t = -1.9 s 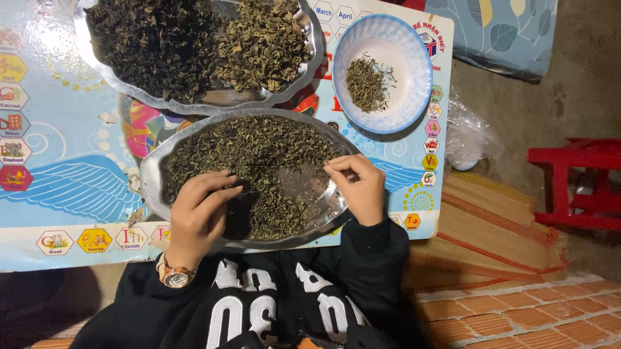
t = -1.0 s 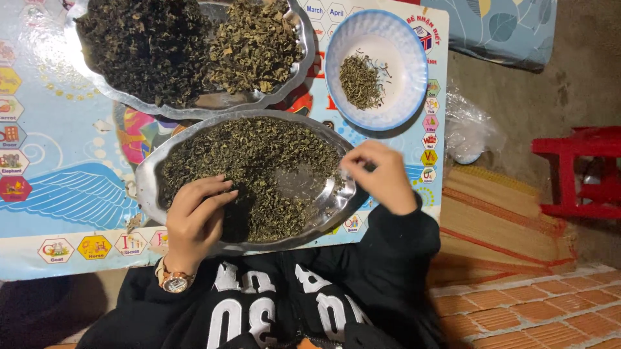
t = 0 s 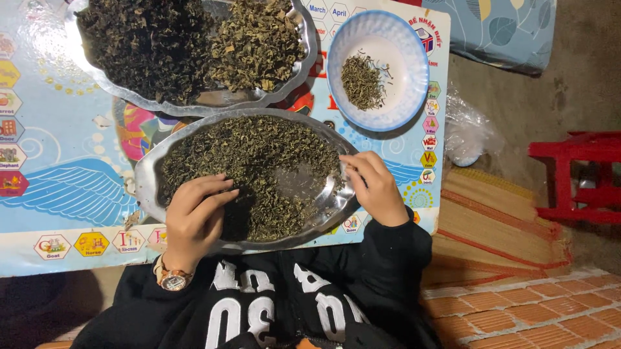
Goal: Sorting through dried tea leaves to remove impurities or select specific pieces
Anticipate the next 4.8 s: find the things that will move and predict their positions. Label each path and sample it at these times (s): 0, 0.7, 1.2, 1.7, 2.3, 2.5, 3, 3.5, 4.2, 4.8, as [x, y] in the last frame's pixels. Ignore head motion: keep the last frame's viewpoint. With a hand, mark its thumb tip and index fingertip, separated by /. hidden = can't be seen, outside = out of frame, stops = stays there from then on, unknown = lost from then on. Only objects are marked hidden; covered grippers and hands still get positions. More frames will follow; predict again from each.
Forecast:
right hand: [349, 169]/[342, 167] [320, 131]/[323, 95] [261, 181]/[231, 157] [294, 186]/[279, 179] [306, 195]/[301, 168] [294, 201]/[287, 166] [273, 208]/[273, 174] [252, 205]/[234, 192] [296, 179]/[291, 172] [303, 186]/[300, 183]

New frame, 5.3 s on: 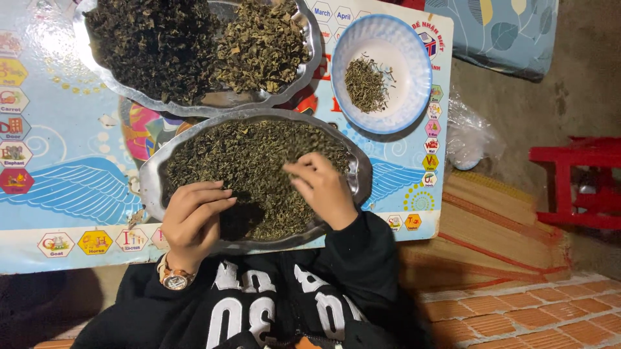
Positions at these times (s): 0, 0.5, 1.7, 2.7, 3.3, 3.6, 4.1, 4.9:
left hand: [214, 196]/[236, 201] [214, 196]/[237, 202] [216, 195]/[237, 203] [217, 197]/[236, 204] [216, 199]/[237, 205] [216, 197]/[237, 204] [214, 198]/[237, 206] [202, 202]/[224, 201]
right hand: [294, 179]/[288, 169] [298, 185]/[293, 185] [308, 196]/[305, 200] [303, 210]/[307, 211] [306, 208]/[308, 210] [302, 204]/[305, 206] [313, 202]/[315, 203] [381, 102]/[391, 83]

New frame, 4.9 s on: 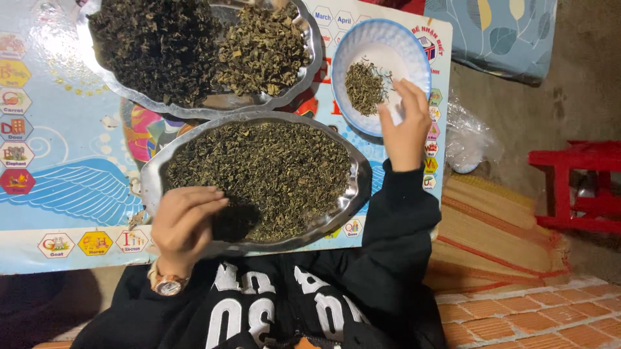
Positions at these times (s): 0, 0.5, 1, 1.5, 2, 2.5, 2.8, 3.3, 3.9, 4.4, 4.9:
small dried tea stem: hidden hidden hidden hidden hidden [246, 175] [257, 208] [271, 217] [271, 218] [391, 102] hidden
left hand: [204, 204]/[225, 203] [200, 198]/[207, 174] [192, 202]/[201, 180] [191, 200]/[199, 176] [200, 199]/[208, 175] [201, 200]/[214, 181] [229, 207]/[234, 195] [267, 219]/[268, 218] [267, 218]/[267, 219] [207, 197]/[201, 183] [231, 198]/[216, 162]
right hand: [380, 104]/[391, 85] [242, 172]/[238, 171] [246, 164]/[247, 163] [265, 161]/[265, 160] [237, 143]/[240, 149] [252, 170]/[251, 176] [258, 205]/[260, 205] [271, 220]/[276, 220] [273, 219]/[274, 219] [392, 106]/[396, 102] [301, 185]/[306, 146]

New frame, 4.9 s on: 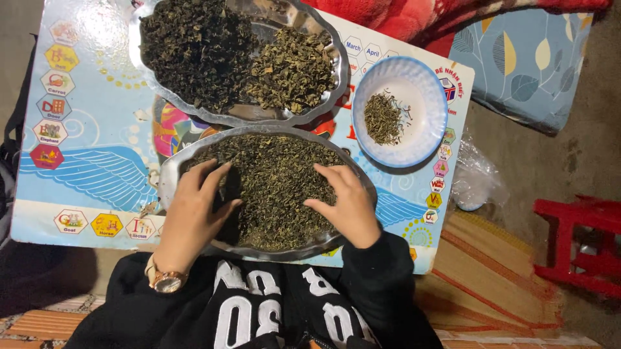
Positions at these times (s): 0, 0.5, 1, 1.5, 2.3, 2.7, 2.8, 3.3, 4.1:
left hand: [238, 201]/[230, 166] [266, 208]/[272, 166] [267, 206]/[276, 174] [233, 190]/[243, 167] [221, 183]/[237, 170] [220, 183]/[237, 173] [220, 186]/[237, 174] [213, 187]/[239, 179] [208, 194]/[235, 176]
right hand: [306, 200]/[317, 164] [271, 209]/[277, 163] [285, 200]/[289, 176] [314, 199]/[310, 182] [283, 186]/[280, 184] [298, 178]/[297, 178] [303, 179]/[300, 176] [287, 202]/[283, 195] [280, 197]/[278, 195]

